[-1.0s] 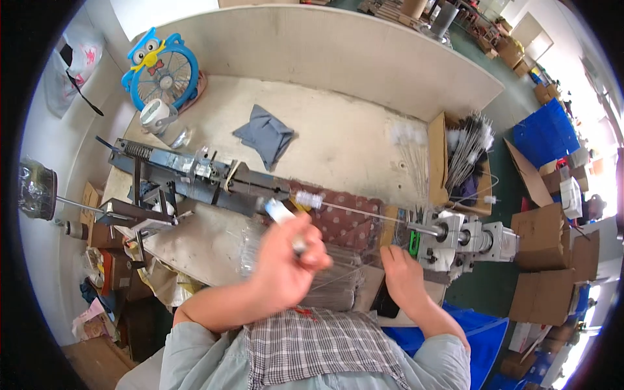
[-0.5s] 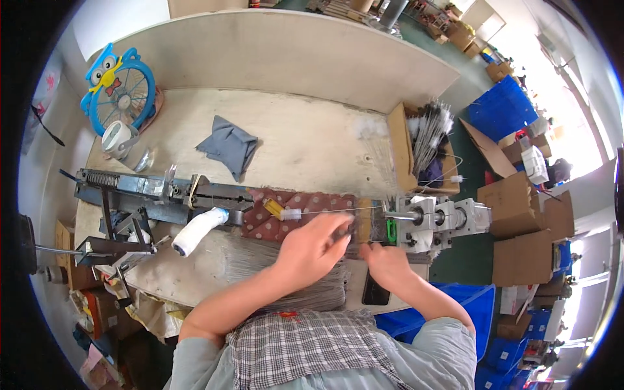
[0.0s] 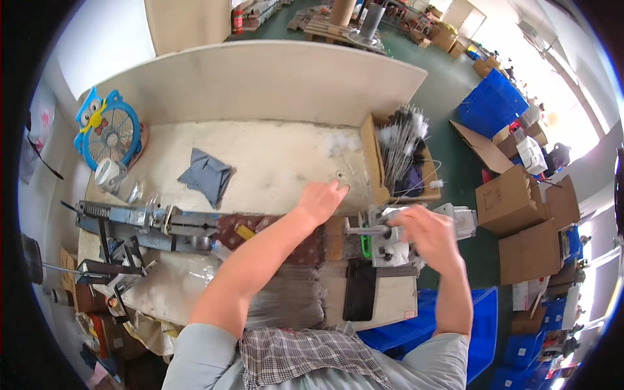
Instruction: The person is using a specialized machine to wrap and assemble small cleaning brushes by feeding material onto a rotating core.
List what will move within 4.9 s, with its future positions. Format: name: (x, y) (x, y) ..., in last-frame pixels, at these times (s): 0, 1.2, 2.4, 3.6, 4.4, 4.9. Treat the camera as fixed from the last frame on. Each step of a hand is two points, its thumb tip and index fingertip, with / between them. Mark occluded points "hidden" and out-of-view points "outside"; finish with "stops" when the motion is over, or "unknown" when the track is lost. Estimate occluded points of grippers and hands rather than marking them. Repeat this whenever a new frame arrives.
wire brush core: hidden (261, 240) (280, 231) stops
white wrapped clamp handle: (220, 251) (220, 251) (229, 251) (231, 259) stops
yellow bristle clip: (245, 232) (245, 232) (249, 232) (292, 226) (254, 227) hidden
left hand: (335, 203)/(339, 194) (262, 245)/(274, 241) (242, 255)/(237, 256) (270, 236)/(278, 238) (230, 229)/(251, 237) (235, 231)/(241, 229)
right hand: (408, 230)/(400, 224) (286, 239)/(287, 234) (253, 239)/(253, 231) (297, 228)/(294, 218) (248, 223)/(249, 221) (249, 233)/(245, 220)

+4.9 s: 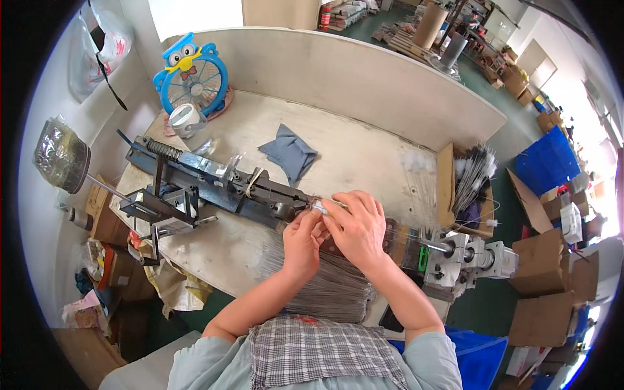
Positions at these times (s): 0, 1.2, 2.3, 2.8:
left hand: (313, 211)/(318, 211) (314, 212)/(317, 210) (270, 230)/(275, 222) (143, 253)/(142, 249)
right hand: (329, 216)/(330, 203) (331, 220)/(331, 208) (367, 259)/(366, 251) (375, 273)/(377, 274)

